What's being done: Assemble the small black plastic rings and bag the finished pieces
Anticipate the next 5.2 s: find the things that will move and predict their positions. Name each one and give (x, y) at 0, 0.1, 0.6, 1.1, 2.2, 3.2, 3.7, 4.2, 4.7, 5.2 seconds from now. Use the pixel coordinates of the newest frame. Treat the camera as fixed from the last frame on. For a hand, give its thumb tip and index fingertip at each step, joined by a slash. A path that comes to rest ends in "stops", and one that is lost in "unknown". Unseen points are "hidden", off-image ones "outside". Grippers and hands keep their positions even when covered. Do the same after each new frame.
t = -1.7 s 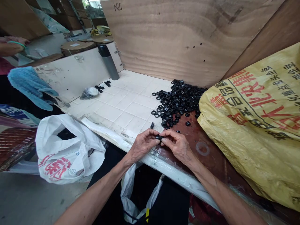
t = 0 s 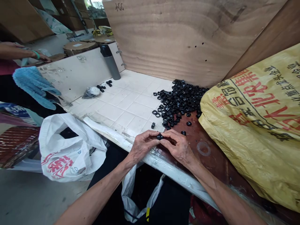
black plastic insert: (183, 133) (183, 133) (183, 133) (183, 133) (183, 133) (183, 133) (183, 133) (183, 133) (177, 133) (172, 133)
left hand: (161, 142)/(159, 134) (160, 142)/(160, 135) (160, 142)/(159, 136) (160, 142)/(160, 136) (159, 141)/(158, 135) (158, 140)/(158, 135) (160, 140)/(159, 135) (160, 145)/(163, 140) (156, 159)/(156, 156) (161, 138)/(159, 129)
right hand: (162, 139)/(159, 136) (164, 138)/(160, 137) (163, 138)/(163, 132) (163, 138)/(162, 139) (163, 139)/(168, 146) (163, 140)/(160, 138) (162, 137)/(162, 139) (161, 138)/(163, 143) (179, 132)/(181, 132) (170, 136)/(170, 132)

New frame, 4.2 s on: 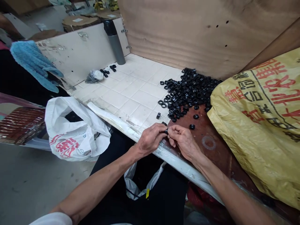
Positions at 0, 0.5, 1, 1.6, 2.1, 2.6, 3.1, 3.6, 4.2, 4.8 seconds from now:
black plastic insert: (192, 127) (185, 126) (178, 125) (173, 128) (172, 127) (173, 127) (172, 125) stops
left hand: (165, 135)/(168, 131) (161, 148)/(161, 146) (167, 129)/(165, 119) (166, 128)/(164, 120) (168, 130)/(164, 129) (168, 129)/(167, 123) (167, 128)/(166, 122) (168, 130)/(167, 124) (168, 131)/(168, 125) (169, 131)/(169, 127)
right hand: (167, 129)/(169, 134) (185, 124)/(188, 124) (176, 127)/(176, 123) (172, 130)/(172, 125) (173, 129)/(171, 126) (174, 130)/(170, 125) (174, 128)/(177, 130) (173, 128)/(171, 126) (174, 128)/(171, 126) (173, 127)/(173, 122)

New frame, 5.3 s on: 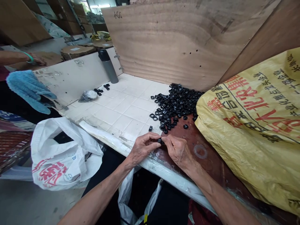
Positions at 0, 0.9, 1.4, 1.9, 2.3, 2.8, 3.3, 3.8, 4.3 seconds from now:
black plastic ring: (150, 129) (150, 129) (150, 129) (150, 129) (150, 129) (150, 129) (155, 135) (154, 135) (158, 137)
black plastic insert: hidden hidden hidden hidden hidden (166, 132) (163, 137) (161, 139) (161, 138)
left hand: (161, 145)/(160, 140) (159, 142)/(158, 137) (159, 143)/(159, 137) (158, 142)/(158, 137) (155, 151)/(159, 146) (153, 135)/(153, 124) (157, 139)/(155, 131) (155, 138)/(152, 132) (159, 142)/(158, 132)
right hand: (165, 138)/(165, 144) (163, 141)/(161, 139) (161, 141)/(161, 139) (163, 142)/(162, 141) (160, 145)/(161, 153) (168, 137)/(165, 129) (164, 140)/(162, 136) (162, 142)/(162, 139) (162, 139)/(163, 137)

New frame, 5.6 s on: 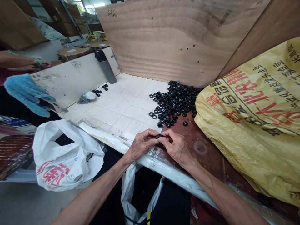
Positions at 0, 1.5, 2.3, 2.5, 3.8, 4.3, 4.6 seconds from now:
left hand: (159, 141)/(159, 135) (158, 139)/(157, 134) (158, 140)/(158, 135) (158, 141)/(159, 135) (158, 114)/(150, 104) (163, 98)/(160, 93) (165, 103)/(163, 100)
right hand: (160, 138)/(162, 139) (160, 139)/(163, 146) (161, 139)/(161, 139) (160, 140)/(162, 140) (189, 118)/(206, 116) (192, 116)/(209, 106) (187, 117)/(197, 113)

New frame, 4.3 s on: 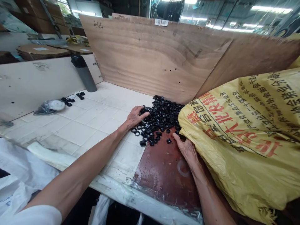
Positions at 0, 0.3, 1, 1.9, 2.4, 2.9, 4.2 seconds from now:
handful of black plastic rings: (151, 130) (151, 131) (151, 140) (145, 150) stops
black plastic ring: hidden hidden hidden hidden hidden (153, 186) (139, 167)
black plastic insert: hidden hidden hidden hidden hidden (156, 160) (142, 166)
left hand: (148, 113)/(145, 107) (149, 119)/(148, 115) (147, 138)/(147, 129) (144, 179)/(145, 168) (142, 169)/(146, 164) (148, 182)/(151, 176) (141, 172)/(138, 163)
right hand: (175, 134)/(190, 124) (171, 134)/(180, 130) (165, 137)/(165, 137) (159, 155)/(160, 156) (156, 168)/(156, 167) (154, 163)/(156, 160) (145, 167)/(140, 165)

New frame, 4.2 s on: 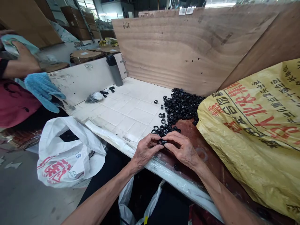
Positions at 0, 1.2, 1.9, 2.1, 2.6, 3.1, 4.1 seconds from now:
left hand: (163, 147)/(160, 140) (163, 148)/(163, 140) (163, 150)/(164, 143) (159, 145)/(161, 140) (159, 143)/(160, 139) (160, 145)/(162, 139) (152, 146)/(153, 140)
right hand: (167, 143)/(162, 141) (165, 143)/(163, 142) (165, 142)/(167, 149) (166, 140)/(163, 138) (163, 145)/(164, 145) (164, 142)/(163, 143) (159, 149)/(159, 146)

